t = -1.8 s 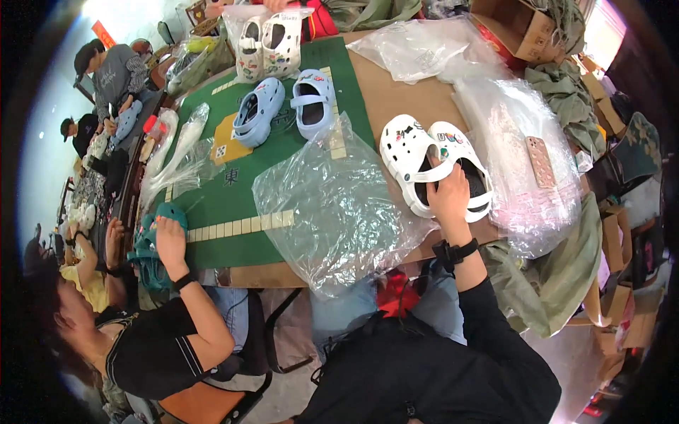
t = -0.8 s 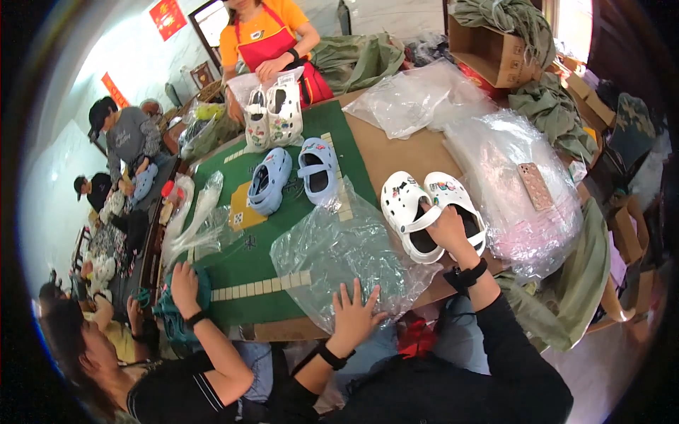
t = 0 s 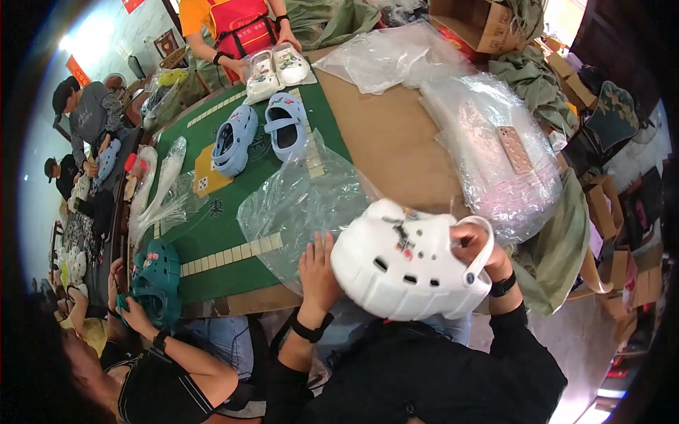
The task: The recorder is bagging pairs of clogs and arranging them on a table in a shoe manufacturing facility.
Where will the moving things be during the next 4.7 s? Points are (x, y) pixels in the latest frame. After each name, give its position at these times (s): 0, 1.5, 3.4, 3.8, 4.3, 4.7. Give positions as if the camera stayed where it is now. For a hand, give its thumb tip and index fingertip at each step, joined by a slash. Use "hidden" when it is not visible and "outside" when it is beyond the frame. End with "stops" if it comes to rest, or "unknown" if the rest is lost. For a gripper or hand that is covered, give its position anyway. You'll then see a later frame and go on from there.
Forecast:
pair of white clogs with charms: (408, 262) (405, 246) (362, 201) (363, 200) (372, 196) (371, 197)
clear plastic bag: (302, 207) (306, 204) (363, 206) (365, 206) (372, 202) (372, 203)
left hand: (340, 270)/(329, 237) (351, 248)/(345, 217) (338, 261)/(322, 245) (347, 264)/(325, 247) (350, 266)/(331, 248) (352, 267)/(332, 249)
right hand: (447, 254)/(429, 235) (399, 277)/(385, 257) (373, 248)/(371, 220) (392, 259)/(387, 233) (400, 241)/(397, 226) (380, 262)/(366, 240)

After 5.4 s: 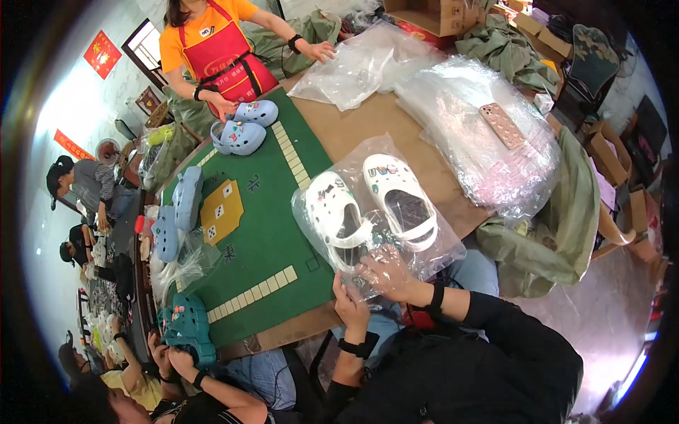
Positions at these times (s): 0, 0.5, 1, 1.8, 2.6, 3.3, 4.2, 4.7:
pair of white clogs with charms: (368, 207) (368, 208) (358, 207) (357, 204) (355, 210) (352, 210) (362, 220) (368, 223)
clear plastic bag: (373, 217) (374, 218) (364, 220) (366, 219) (366, 225) (365, 226) (368, 233) (370, 231)
left hand: (352, 285)/(337, 272) (357, 284)/(343, 271) (359, 281)/(345, 267) (360, 281)/(347, 266) (335, 284)/(326, 271) (331, 300)/(330, 286) (340, 306)/(345, 299) (332, 302)/(338, 297)
right hand: (369, 279)/(359, 269) (406, 250)/(404, 226) (405, 241)/(412, 206) (403, 234)/(419, 200) (430, 258)/(427, 225) (445, 244)/(445, 232) (443, 260)/(445, 256) (451, 238)/(447, 240)

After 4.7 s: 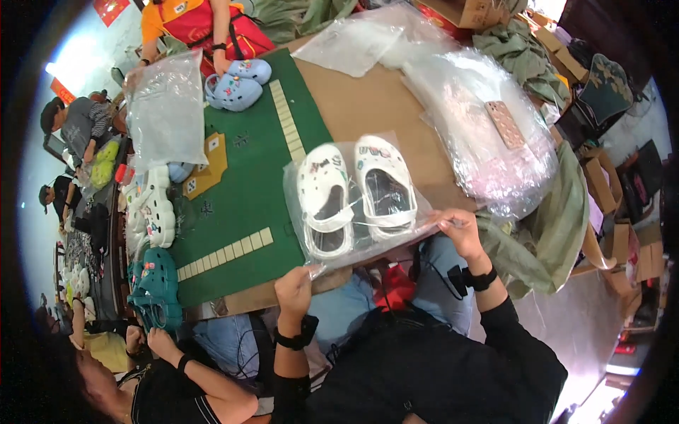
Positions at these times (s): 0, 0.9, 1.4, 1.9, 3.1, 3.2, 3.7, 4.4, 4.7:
clear plastic bag: (356, 204) (363, 222) (365, 224) stops
left hand: (307, 272)/(313, 268) (321, 308)/(316, 303) (323, 316)/(319, 309) (325, 316)/(323, 310) (342, 304)/(345, 294) (342, 305)/(347, 297) (355, 304)/(358, 295) (351, 296)/(353, 292) (349, 298)/(352, 295)
right hand: (438, 224)/(433, 225) (454, 258)/(458, 252) (454, 267)/(458, 261) (365, 297)/(361, 286) (361, 322)/(347, 313) (361, 310)/(353, 297) (390, 306)/(380, 298) (415, 296)/(420, 285) (437, 279)/(439, 277)

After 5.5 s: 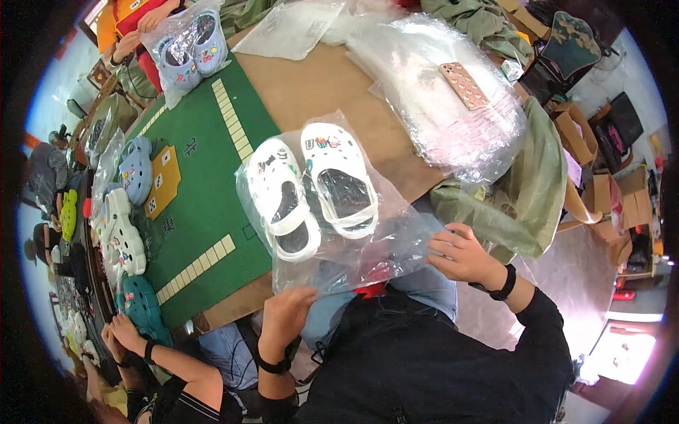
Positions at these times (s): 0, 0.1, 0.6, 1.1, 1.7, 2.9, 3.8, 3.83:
clear plastic bag: (327, 212) (326, 211) (329, 221) (323, 197) (313, 190) (313, 195) (307, 192) (307, 193)
left hand: (312, 299)/(314, 291) (309, 304)/(310, 293) (283, 297)/(285, 296) (268, 280)/(272, 277) (266, 261)/(272, 259) (268, 258)/(269, 254) (263, 264)/(266, 261) (263, 264)/(266, 261)
right hand: (438, 259)/(434, 255) (437, 259)/(434, 256) (422, 243)/(429, 243) (423, 214)/(419, 213) (407, 182)/(404, 183) (409, 175)/(411, 167) (337, 238)/(339, 232) (337, 239)/(339, 233)

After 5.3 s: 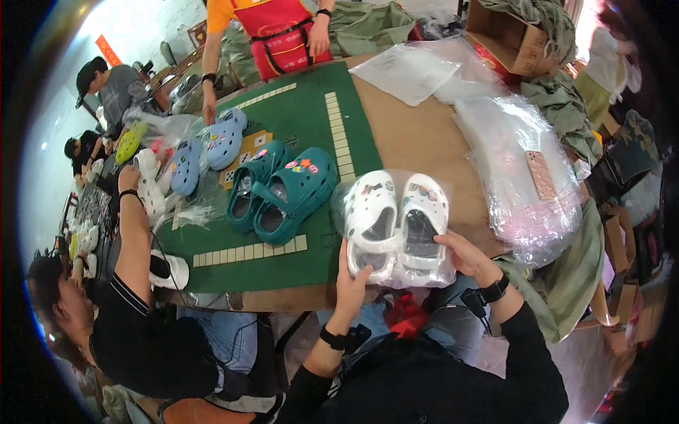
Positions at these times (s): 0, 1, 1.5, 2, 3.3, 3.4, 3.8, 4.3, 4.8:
pair of white clogs with charms: (397, 224) (387, 66) (391, 20) (391, 20) (391, 20) (391, 20) (391, 20) hidden hidden
clear plastic bag: (396, 229) (382, 67) (391, 20) (391, 20) (391, 20) (391, 20) (391, 20) hidden hidden
pair of teal clogs with charms: (280, 191) (280, 191) (280, 191) (280, 190) (397, 208) stops
left hand: (370, 268)/(347, 241) (375, 275)/(374, 263) (373, 277)/(371, 264) (373, 275)/(371, 263) (385, 273)/(377, 247) (384, 273)/(377, 247) (381, 274)/(372, 249) (360, 272)/(345, 247) (356, 274)/(342, 253)
right hand: (437, 233)/(433, 230) (393, 72)/(383, 85) (276, 205)/(258, 183) (274, 180)/(273, 178) (427, 211)/(413, 199) (432, 213)/(420, 199) (422, 255)/(427, 224) (450, 214)/(454, 212) (403, 127)/(406, 121)

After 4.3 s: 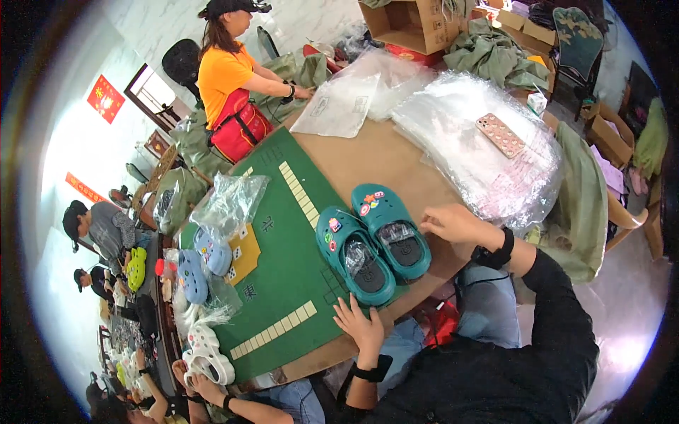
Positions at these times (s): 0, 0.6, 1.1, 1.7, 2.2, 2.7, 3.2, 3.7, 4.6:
pair of teal clogs with charms: (372, 244) (372, 244) (372, 244) (372, 244) (372, 244) (372, 244) (368, 243) (376, 242) (433, 277)
frosted plastic bag with printed label: (338, 106) (338, 106) (338, 106) (321, 153) (306, 277) (305, 308) (294, 328) (288, 313) (327, 261)
left hand: (374, 309)/(350, 295) (371, 313)/(350, 301) (378, 318)/(357, 305) (366, 311)/(344, 297) (308, 323)/(290, 316) (273, 353)/(273, 349) (310, 340)/(281, 339) (346, 327)/(332, 310) (357, 313)/(354, 295)
right hand: (423, 226)/(428, 221) (356, 163)/(357, 155) (350, 158)/(354, 144) (296, 156)/(292, 164) (307, 367)/(285, 360) (400, 259)/(389, 250) (357, 249)/(354, 235) (372, 241)/(362, 230) (447, 280)/(434, 270)

